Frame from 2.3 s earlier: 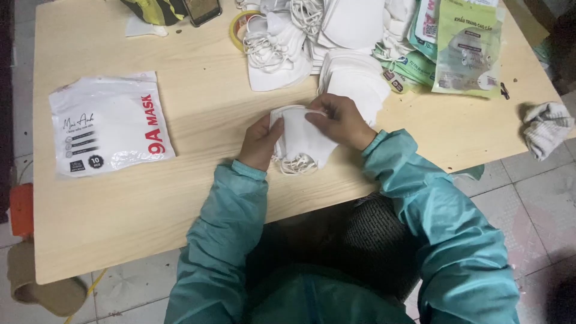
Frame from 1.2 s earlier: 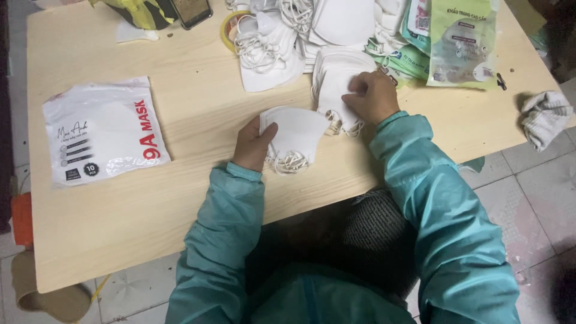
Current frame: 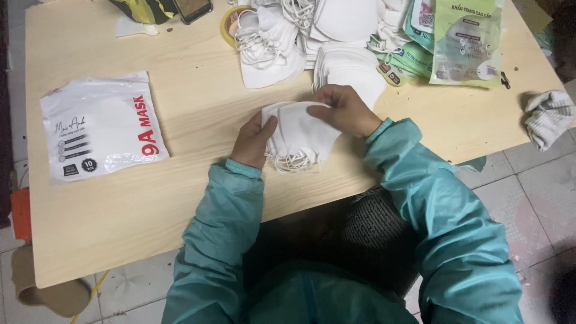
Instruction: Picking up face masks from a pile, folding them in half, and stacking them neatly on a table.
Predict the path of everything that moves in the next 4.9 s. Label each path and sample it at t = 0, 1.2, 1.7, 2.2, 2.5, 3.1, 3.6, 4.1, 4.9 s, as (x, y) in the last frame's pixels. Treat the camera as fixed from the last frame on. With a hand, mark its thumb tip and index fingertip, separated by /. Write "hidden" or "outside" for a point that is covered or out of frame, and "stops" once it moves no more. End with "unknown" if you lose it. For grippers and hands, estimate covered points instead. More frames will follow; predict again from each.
white face mask: hidden (351, 89) (351, 87) (344, 84) (305, 114) (312, 103) (299, 125) hidden hidden
white face mask: hidden hidden hidden hidden hidden hidden hidden (348, 84) (351, 69)
left hand: (275, 118)/(274, 105) (279, 126)/(289, 116) (275, 126)/(285, 116) (271, 119)/(275, 113) (257, 105)/(273, 104) (264, 111)/(269, 109) (275, 115)/(280, 118) (272, 121)/(269, 115) (274, 124)/(279, 116)
right hand: (308, 110)/(310, 104) (361, 92)/(379, 66) (378, 76)/(382, 68) (369, 65)/(374, 59) (322, 91)/(322, 83) (342, 78)/(340, 72) (315, 103)/(311, 95) (355, 92)/(370, 62) (380, 62)/(387, 51)

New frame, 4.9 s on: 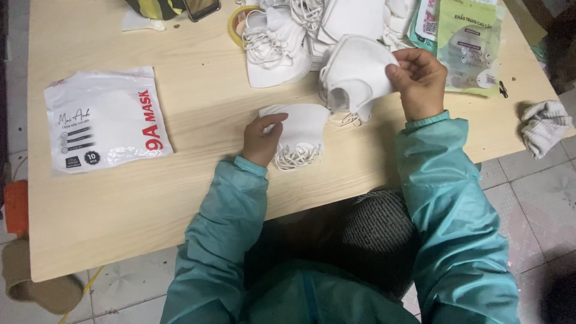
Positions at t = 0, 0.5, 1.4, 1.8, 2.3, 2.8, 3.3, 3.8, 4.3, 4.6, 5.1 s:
stack of white face masks: (298, 134) (293, 144) (300, 140) (298, 129) (298, 132) (288, 139) (297, 136) (297, 141) (296, 137) (289, 137) (352, 93)
small bunch of white face masks: hidden hidden hidden hidden hidden hidden hidden hidden (251, 101) (242, 98) (282, 111)
white face mask: (358, 72) (310, 126) (307, 130) hidden hidden hidden hidden hidden hidden hidden hidden
white face mask: hidden hidden hidden (351, 85) (358, 82) (317, 113) (303, 121) (306, 117) hidden hidden hidden
left hand: (279, 123)/(285, 116) (281, 113)/(286, 116) (292, 115)/(286, 116) (274, 114)/(282, 114) (274, 115)/(284, 113) (269, 115)/(272, 111) (276, 112)/(282, 108) (273, 110)/(281, 106) (233, 101)/(240, 89) (223, 102)/(230, 89) (254, 103)/(262, 98)
right hand: (387, 66)/(395, 56) (324, 110)/(324, 99) (320, 108)/(319, 105) (357, 94)/(378, 65) (391, 64)/(394, 63) (338, 93)/(341, 83) (326, 101)/(324, 90) (328, 97)/(324, 86) (319, 96)/(317, 86) (292, 139)/(295, 101) (362, 93)/(377, 61)

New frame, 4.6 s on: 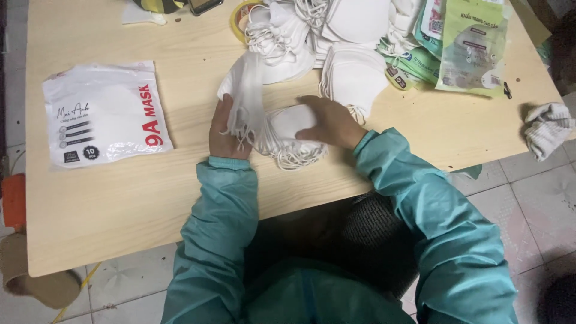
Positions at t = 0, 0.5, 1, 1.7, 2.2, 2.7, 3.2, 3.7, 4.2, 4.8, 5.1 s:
stack of white face masks: (292, 135) (358, 92) (355, 90) (355, 90) (355, 90) hidden hidden hidden hidden hidden hidden
small bunch of white face masks: (245, 95) (285, 109) (294, 120) (306, 128) (303, 125) (297, 126) (290, 135) (293, 137) (292, 135) (306, 133) (305, 131)
white face mask: hidden hidden (364, 79) (311, 125) hidden hidden hidden hidden hidden hidden hidden
white face mask: hidden hidden hidden hidden (363, 90) (365, 86) (321, 117) (310, 118) (319, 122) hidden hidden
left hand: (226, 98)/(233, 86) (257, 100)/(265, 96) (273, 108)/(282, 103) (285, 110)/(290, 101) (279, 111)/(288, 110) (274, 110)/(283, 105) (277, 106)/(279, 99) (282, 106)/(289, 101) (276, 112)/(274, 107) (285, 120)/(277, 92) (286, 121)/(297, 116)
right hand: (295, 137)/(299, 98) (367, 92)/(383, 60) (383, 67)/(386, 69) (342, 91)/(342, 82) (371, 93)/(386, 64) (384, 70)/(392, 61) (334, 100)/(335, 88) (322, 102)/(324, 95) (333, 101)/(333, 92) (368, 86)/(388, 59) (375, 91)/(400, 56)

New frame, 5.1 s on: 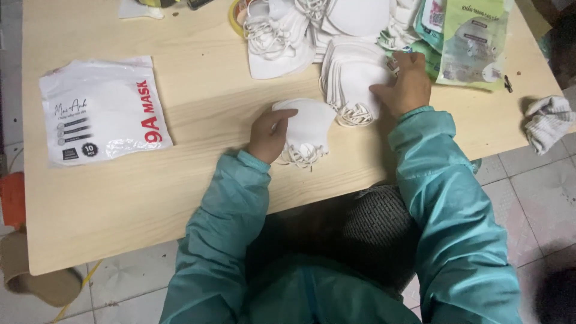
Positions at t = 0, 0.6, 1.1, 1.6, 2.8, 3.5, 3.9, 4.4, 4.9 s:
small bunch of white face masks: (303, 129) (299, 128) (292, 138) (293, 137) (213, 81) (243, 102) (280, 119) (298, 130) (298, 125)
white face mask: (362, 86) (360, 83) (313, 117) (316, 116) hidden hidden hidden hidden hidden
left hand: (283, 118)/(295, 113) (282, 114)/(288, 107) (287, 105)/(286, 104) (282, 105)/(288, 107) (185, 76)/(185, 91) (218, 95)/(205, 125) (257, 109)/(257, 114) (276, 119)/(277, 122) (281, 111)/(276, 112)
right hand: (373, 88)/(397, 53) (382, 73)/(391, 59) (326, 104)/(330, 94) (334, 100)/(335, 89) (387, 154)/(393, 146) (384, 188)/(391, 183) (398, 227)/(406, 221) (482, 280)/(488, 268) (382, 226)/(372, 196)

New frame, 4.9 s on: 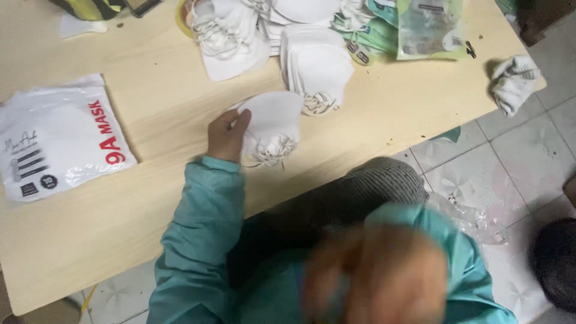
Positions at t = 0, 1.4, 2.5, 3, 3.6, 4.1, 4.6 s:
small bunch of white face masks: (270, 124) (269, 127) (273, 131) (272, 132) (268, 134) stops
white face mask: (324, 70) (305, 98) (275, 125) hidden hidden hidden hidden
white face mask: hidden hidden hidden (316, 80) (320, 74) (285, 120) (281, 123)
right hand: (350, 223)/(338, 192) (319, 82)/(320, 68) (317, 81)/(318, 59) (325, 87)/(332, 61) (336, 61)/(341, 52) (288, 105)/(286, 89) (285, 108)/(284, 95)

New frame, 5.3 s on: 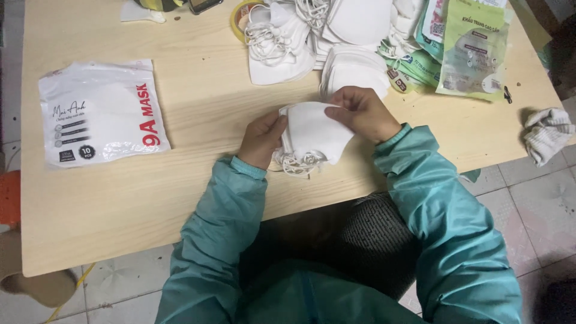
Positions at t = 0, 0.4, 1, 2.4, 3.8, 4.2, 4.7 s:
small bunch of white face masks: (299, 141) (307, 138) (307, 137) (296, 138) (297, 139) (303, 131) (245, 100)
white face mask: hidden hidden (353, 87) (315, 123) (314, 122) (307, 125) hidden
left hand: (284, 118)/(288, 110) (291, 120)/(294, 111) (287, 116)/(287, 109) (279, 114)/(282, 107) (281, 116)/(284, 108) (287, 116)/(285, 105) (236, 113)/(231, 88)
right hand: (326, 112)/(326, 106) (322, 113)/(321, 107) (358, 98)/(370, 75) (323, 112)/(327, 96) (328, 100)/(328, 96) (321, 103)/(319, 96) (289, 142)/(294, 104)

